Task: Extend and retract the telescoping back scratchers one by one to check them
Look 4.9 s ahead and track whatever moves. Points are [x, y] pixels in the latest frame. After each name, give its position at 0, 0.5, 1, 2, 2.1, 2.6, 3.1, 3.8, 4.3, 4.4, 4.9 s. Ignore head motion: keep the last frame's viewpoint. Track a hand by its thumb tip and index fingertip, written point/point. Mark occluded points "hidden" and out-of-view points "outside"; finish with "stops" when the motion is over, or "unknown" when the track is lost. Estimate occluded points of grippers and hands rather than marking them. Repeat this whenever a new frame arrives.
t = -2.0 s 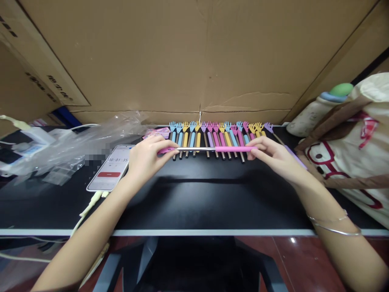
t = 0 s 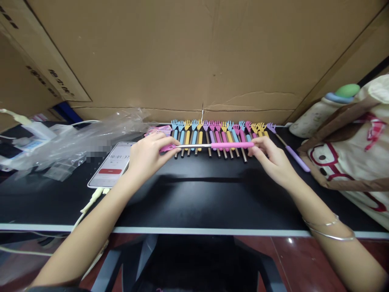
pink telescoping back scratcher: [207, 146] [209, 151] [212, 156] [211, 158] [211, 159] [211, 155] [207, 155] stops
left hand: [178, 147]/[177, 146] [181, 151]/[180, 150] [187, 153]/[186, 152] [188, 156]/[187, 155] [189, 157]/[188, 155] [189, 155]/[188, 153] stops
right hand: [251, 148]/[248, 148] [249, 148]/[251, 160] [248, 148]/[253, 165] [243, 156]/[245, 165] [242, 157]/[243, 165] [242, 151]/[239, 157] [242, 155]/[239, 157] [241, 154]/[241, 167] [239, 157]/[239, 161] [239, 158]/[237, 158] [237, 157]/[233, 158]

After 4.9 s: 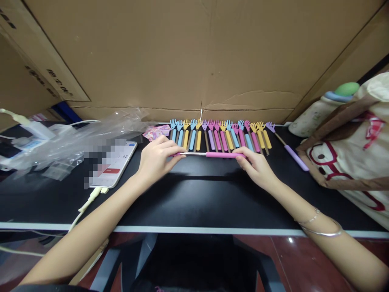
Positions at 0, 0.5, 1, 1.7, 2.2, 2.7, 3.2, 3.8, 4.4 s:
pink telescoping back scratcher: [204, 154] [205, 154] [204, 159] [205, 156] [205, 159] [205, 161] [204, 162] [202, 156] [213, 168]
left hand: [185, 153]/[185, 152] [185, 153]/[188, 150] [187, 157]/[192, 153] [185, 156]/[184, 156] [188, 158]/[185, 159] [190, 160]/[186, 160] [192, 161]/[187, 161] [189, 156]/[185, 157] [200, 167]/[194, 164]
right hand: [235, 156]/[232, 157] [241, 154]/[236, 159] [236, 157]/[237, 171] [239, 156]/[238, 162] [236, 158]/[234, 163] [235, 160]/[234, 169] [232, 160]/[232, 171] [233, 157]/[233, 163] [214, 169]/[211, 166]

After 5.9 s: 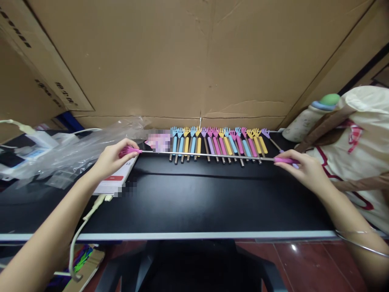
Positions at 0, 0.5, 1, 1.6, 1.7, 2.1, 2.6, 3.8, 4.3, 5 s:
pink telescoping back scratcher: [208, 156] [211, 163] [206, 175] stops
left hand: [136, 152]/[135, 150] [190, 163]/[189, 160] [185, 177]/[185, 172] [181, 180]/[181, 171] [180, 180]/[180, 171] [182, 180]/[179, 170] [181, 176]/[177, 170] [179, 180]/[176, 167] [179, 179]/[176, 168] [182, 178]/[176, 170]
right hand: [276, 164]/[277, 160] [213, 167]/[218, 167] [226, 178]/[227, 176] [233, 178]/[234, 177] [234, 178]/[235, 177] [235, 177]/[236, 175] [238, 178]/[240, 176] stops

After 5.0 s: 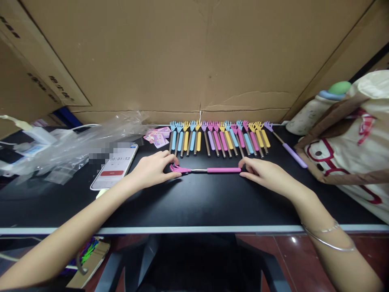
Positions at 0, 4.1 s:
left hand: [182, 172]/[176, 165] [171, 163]/[178, 136]
right hand: [240, 172]/[242, 169] [265, 170]/[260, 143]

